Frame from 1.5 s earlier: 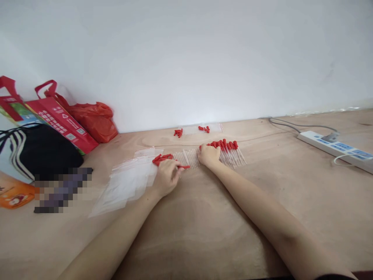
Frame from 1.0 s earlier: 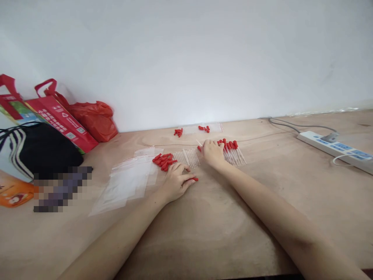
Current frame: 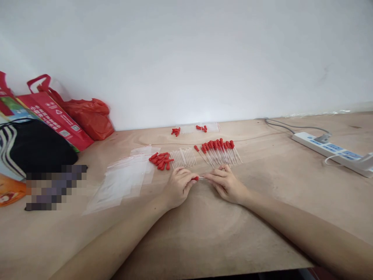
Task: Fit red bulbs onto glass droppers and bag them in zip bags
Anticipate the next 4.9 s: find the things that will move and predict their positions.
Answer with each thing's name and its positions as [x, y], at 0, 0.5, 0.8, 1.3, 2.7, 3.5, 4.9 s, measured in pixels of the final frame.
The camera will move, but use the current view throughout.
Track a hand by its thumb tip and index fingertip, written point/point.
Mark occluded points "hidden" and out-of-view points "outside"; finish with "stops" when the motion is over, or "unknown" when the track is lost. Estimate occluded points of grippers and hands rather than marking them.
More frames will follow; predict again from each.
red rubber bulb: hidden hidden hidden hidden hidden [166, 159] [191, 175]
glass dropper tube: hidden hidden hidden hidden [175, 164] [203, 175] [201, 175]
left hand: [195, 180]/[199, 181] [197, 185]/[199, 187] [198, 186]/[199, 187] [193, 178]/[194, 169] [167, 161]/[168, 161] [169, 160]/[169, 160] [194, 176]/[195, 179]
right hand: [213, 182]/[201, 177] [212, 184]/[203, 184] [207, 185]/[203, 187] [206, 178]/[203, 177] [177, 166]/[181, 167] [211, 180]/[213, 181] [209, 177]/[201, 176]

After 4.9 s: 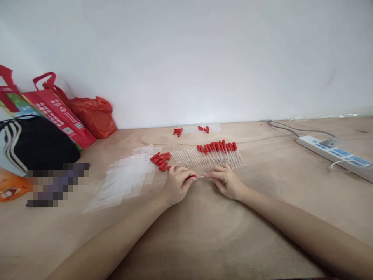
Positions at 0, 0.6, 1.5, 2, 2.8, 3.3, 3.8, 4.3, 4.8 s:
red rubber bulb: [193, 177] [197, 183] [210, 142] [208, 148] hidden hidden hidden hidden hidden
glass dropper tube: [203, 177] [205, 182] [216, 151] hidden hidden hidden hidden hidden hidden
red rubber bulb: hidden hidden hidden hidden [177, 165] [188, 172] [194, 177] [196, 182] [196, 184]
glass dropper tube: hidden hidden hidden hidden [197, 156] [216, 167] [203, 177] [205, 182] [204, 184]
left hand: [195, 178]/[196, 180] [199, 184]/[200, 186] [178, 168]/[175, 164] [174, 165]/[174, 166] [177, 166]/[179, 166] [187, 173]/[190, 174] [194, 178]/[197, 179] [197, 183]/[197, 185] [198, 185]/[199, 187]
right hand: [211, 179]/[202, 178] [210, 182]/[205, 185] [214, 149]/[214, 148] [206, 151]/[206, 152] [198, 154]/[201, 156] [219, 171]/[214, 168] [209, 182]/[204, 179] [209, 183]/[207, 185] [205, 183]/[206, 187]

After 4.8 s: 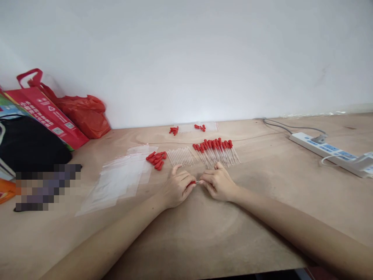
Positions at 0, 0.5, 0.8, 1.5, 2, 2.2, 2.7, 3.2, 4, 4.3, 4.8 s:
red rubber bulb: [192, 183] [190, 180] [216, 144] [223, 144] hidden hidden hidden hidden hidden hidden hidden
glass dropper tube: [200, 183] [198, 180] [224, 152] hidden hidden hidden hidden hidden hidden hidden hidden
red rubber bulb: hidden hidden hidden hidden hidden hidden [176, 167] [189, 177] [193, 184] [191, 185] [187, 171]
glass dropper tube: hidden hidden hidden hidden hidden [192, 156] [206, 164] [201, 176] [203, 183] [202, 184] [196, 174]
left hand: [194, 183]/[195, 186] [191, 181]/[194, 180] [181, 172]/[181, 162] [172, 165]/[168, 157] [162, 165]/[158, 162] [161, 164]/[158, 163] [175, 168]/[179, 166] [191, 178]/[191, 178] [196, 185]/[197, 187] [196, 186]/[197, 187] [190, 175]/[189, 169]
right hand: [201, 181]/[202, 186] [201, 182]/[201, 181] [221, 152]/[219, 152] [220, 147]/[221, 147] [195, 152]/[196, 152] [197, 152]/[197, 152] [218, 168]/[211, 167] [211, 180]/[204, 178] [213, 183]/[205, 183] [209, 184]/[205, 186] [201, 175]/[201, 178]

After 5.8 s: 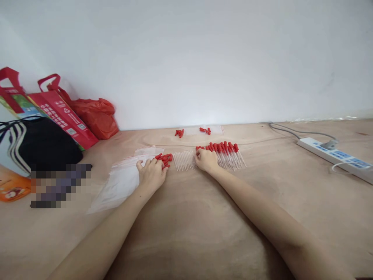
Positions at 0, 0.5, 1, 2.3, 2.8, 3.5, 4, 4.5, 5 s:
red rubber bulb: hidden [180, 167] [196, 179] [201, 185] [199, 189] [206, 155] [207, 151] hidden hidden
glass dropper tube: hidden [192, 156] [221, 172] [210, 184] [209, 188] [213, 163] hidden hidden hidden
left hand: [165, 167]/[163, 169] [178, 170]/[182, 169] [199, 181]/[197, 180] [203, 187]/[204, 190] [206, 190]/[203, 191] [176, 167]/[175, 160] [168, 166]/[166, 163] [165, 165]/[166, 164] [174, 170]/[179, 165]
right hand: [196, 156]/[198, 156] [194, 157]/[195, 158] [226, 176]/[218, 173] [219, 183]/[210, 183] [212, 188]/[210, 190] [211, 163]/[210, 160] [206, 155]/[208, 154] [194, 156]/[196, 158] [194, 154]/[196, 157]

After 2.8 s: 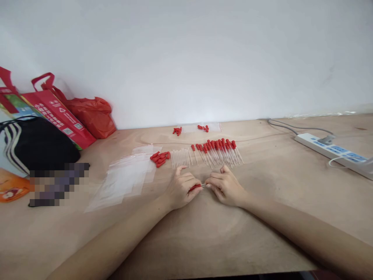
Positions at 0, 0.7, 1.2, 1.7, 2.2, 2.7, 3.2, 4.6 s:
red rubber bulb: [195, 187] [203, 152] [204, 148] hidden hidden hidden hidden hidden
glass dropper tube: [206, 185] [210, 160] hidden hidden hidden hidden hidden hidden
red rubber bulb: hidden hidden hidden hidden [174, 166] [194, 176] [194, 175] [196, 181]
glass dropper tube: hidden hidden hidden hidden [189, 153] [210, 171] [204, 174] [204, 181]
left hand: [202, 187]/[200, 189] [173, 165]/[172, 158] [165, 164]/[163, 161] [162, 163]/[163, 163] [171, 168]/[175, 163] [195, 178]/[196, 179] [194, 178]/[197, 178] [199, 182]/[198, 183]
right hand: [209, 185]/[206, 187] [208, 161]/[207, 157] [203, 152]/[205, 151] [191, 154]/[193, 156] [191, 152]/[193, 155] [218, 175]/[208, 170] [211, 179]/[203, 175] [204, 182]/[202, 184]

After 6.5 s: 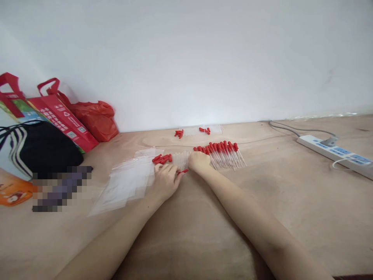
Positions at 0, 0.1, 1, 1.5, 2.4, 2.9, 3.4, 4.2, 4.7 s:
red rubber bulb: [181, 173] [188, 177] [197, 180] [199, 184] [199, 186] [207, 149] [207, 150] hidden hidden
glass dropper tube: [189, 160] [190, 162] [208, 180] [208, 184] [206, 186] [212, 157] hidden hidden hidden
red rubber bulb: hidden hidden hidden hidden hidden hidden hidden [175, 164] [197, 179]
glass dropper tube: hidden hidden hidden hidden hidden hidden hidden [186, 156] [216, 176]
left hand: [181, 172]/[178, 175] [187, 178]/[185, 180] [198, 182]/[199, 182] [199, 184]/[202, 187] [201, 186]/[201, 188] [172, 163]/[170, 158] [166, 162]/[165, 159] [174, 167]/[178, 165] [199, 180]/[200, 180]

